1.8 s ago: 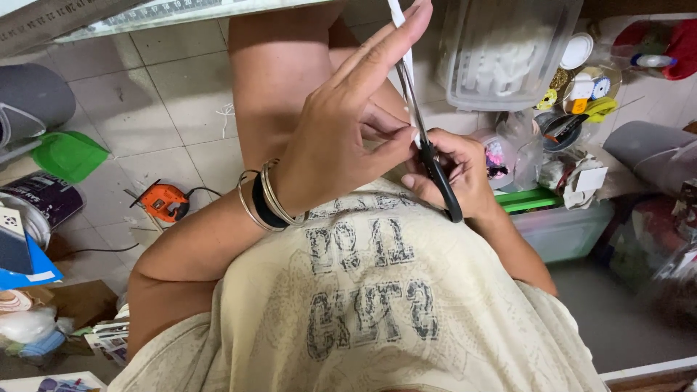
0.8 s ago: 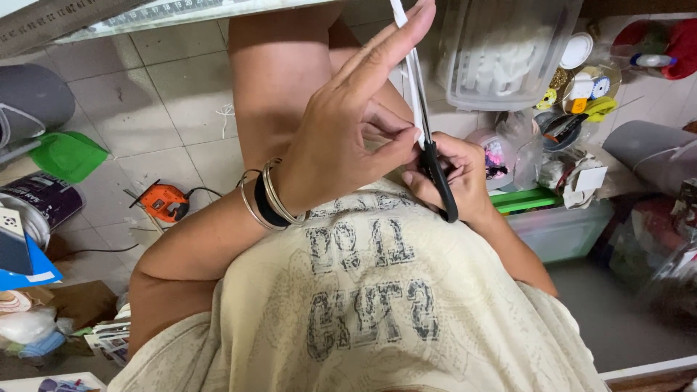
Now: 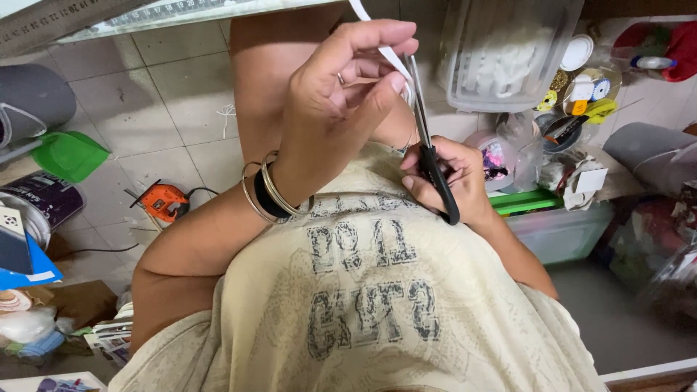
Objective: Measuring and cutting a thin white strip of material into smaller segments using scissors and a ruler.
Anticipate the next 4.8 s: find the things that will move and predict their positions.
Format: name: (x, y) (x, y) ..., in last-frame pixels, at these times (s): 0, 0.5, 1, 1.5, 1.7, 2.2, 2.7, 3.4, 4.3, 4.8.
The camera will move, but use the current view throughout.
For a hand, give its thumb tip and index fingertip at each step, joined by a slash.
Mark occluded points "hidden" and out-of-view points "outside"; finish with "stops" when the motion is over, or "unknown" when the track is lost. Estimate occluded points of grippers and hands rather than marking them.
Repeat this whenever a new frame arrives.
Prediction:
black-handled scissors: (426, 145) (420, 147) (420, 148) (422, 146) (424, 146) (424, 146) (432, 142) (522, 92) (452, 162) (442, 163)
thin white strip: (392, 59) (383, 53) (386, 59) (394, 48) (393, 50) (403, 58) (412, 63) (409, 67) (402, 68) (403, 64)
left hand: (399, 79)/(405, 33) (392, 61)/(390, 47) (383, 56)/(397, 45) (399, 85)/(402, 19) (395, 92)/(401, 17) (385, 105)/(419, 22) (397, 114)/(430, 25) (395, 117)/(425, 23) (387, 116)/(421, 25) (384, 112)/(420, 22)
right hand: (405, 177)/(405, 167) (401, 178)/(401, 171) (401, 180)/(401, 172) (402, 177)/(403, 171) (403, 177)/(404, 171) (404, 179)/(406, 165) (410, 174)/(413, 157) (445, 122)/(482, 112) (423, 196)/(430, 167) (430, 191)/(438, 171)

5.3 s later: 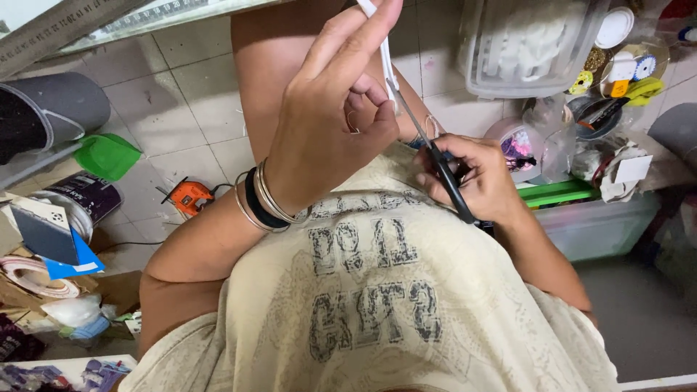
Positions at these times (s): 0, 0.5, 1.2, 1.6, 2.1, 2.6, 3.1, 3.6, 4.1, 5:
black-handled scissors: (433, 152) (424, 143) stops
thin white strip: (386, 57) (394, 54) (402, 58) (404, 60) (405, 52) (408, 53) (410, 55) (406, 50) (406, 59) (401, 64)
left hand: (373, 107)/(397, 12) (384, 106)/(403, 7) (392, 111)/(413, 9) (396, 113)/(416, 8) (391, 114)/(417, 6) (392, 120)/(426, 19) (392, 122)/(429, 18) (402, 126)/(421, 10) (408, 103)/(417, 12) (419, 97)/(425, 34)
right hand: (417, 179)/(420, 164) (405, 177)/(407, 167) (406, 176)/(406, 164) (406, 177)/(406, 163) (405, 173)/(407, 154) (405, 177)/(416, 167) (406, 174)/(419, 166) (406, 175)/(420, 168) (407, 178)/(406, 164) (408, 181)/(402, 165)

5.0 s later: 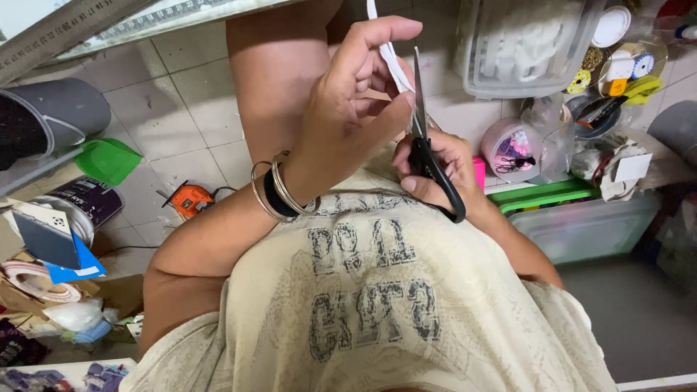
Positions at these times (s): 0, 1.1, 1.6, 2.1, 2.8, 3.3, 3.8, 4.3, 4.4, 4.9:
thin white strip: (393, 63) (396, 63) (393, 62) (391, 61) (384, 59) (382, 50) (384, 49) (388, 45) (388, 45) (390, 50)
left hand: (412, 97)/(416, 34) (411, 93)/(417, 21) (405, 78)/(399, 11) (406, 90)/(391, 26) (396, 67)/(361, 10) (388, 51)/(337, 15) (371, 41)/(383, 29) (394, 62)/(380, 7) (391, 63)/(382, 10) (392, 73)/(388, 13)

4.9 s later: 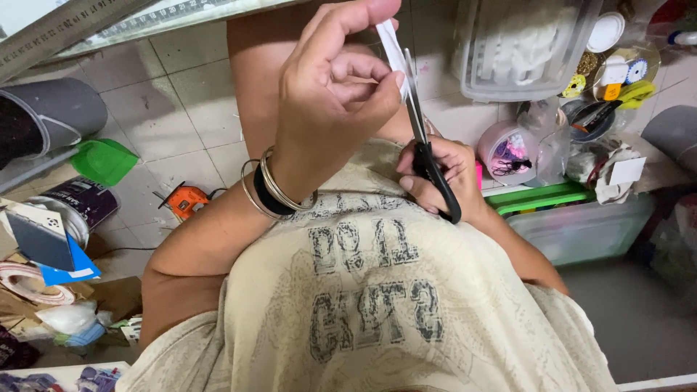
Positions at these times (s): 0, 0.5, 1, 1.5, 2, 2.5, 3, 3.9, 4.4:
thin white strip: (392, 51) (403, 55) (404, 55) (409, 60) (409, 60) (410, 60) (405, 61) (395, 55) (389, 48)
left hand: (393, 74)/(390, 14) (395, 96)/(413, 24) (392, 95)/(419, 24) (393, 101)/(422, 17) (399, 102)/(420, 14) (399, 103)/(419, 13) (406, 97)/(396, 9) (397, 52)/(399, 37) (385, 52)/(370, 41)
right hand: (400, 178)/(401, 172) (400, 174)/(400, 160) (400, 174)/(399, 156) (400, 174)/(402, 162) (399, 174)/(402, 164) stops

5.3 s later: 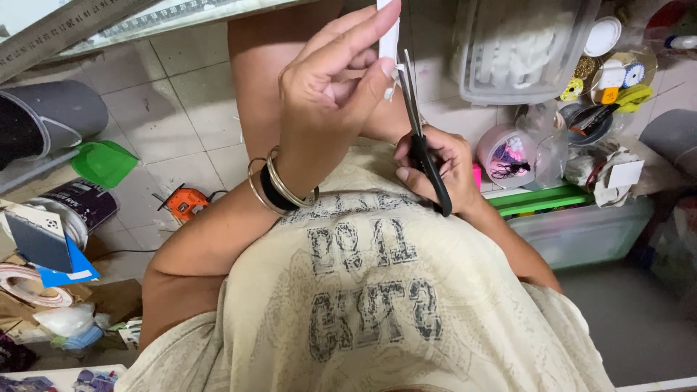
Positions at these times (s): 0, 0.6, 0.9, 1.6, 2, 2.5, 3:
black-handled scissors: (418, 136) (414, 129) (412, 125) (416, 124) stops
thin white strip: (389, 44) (403, 55) (405, 61) (412, 67) (419, 70) (422, 72) (415, 79)
left hand: (388, 62)/(391, 12) (402, 80)/(405, 9) (403, 94)/(409, 18) (410, 100)/(407, 14) (413, 100)/(405, 13) (418, 104)/(399, 56) (412, 85)/(399, 93)
right hand: (398, 170)/(399, 159) (395, 162)/(396, 149) (390, 159)/(392, 145) (391, 160)/(394, 149) stops

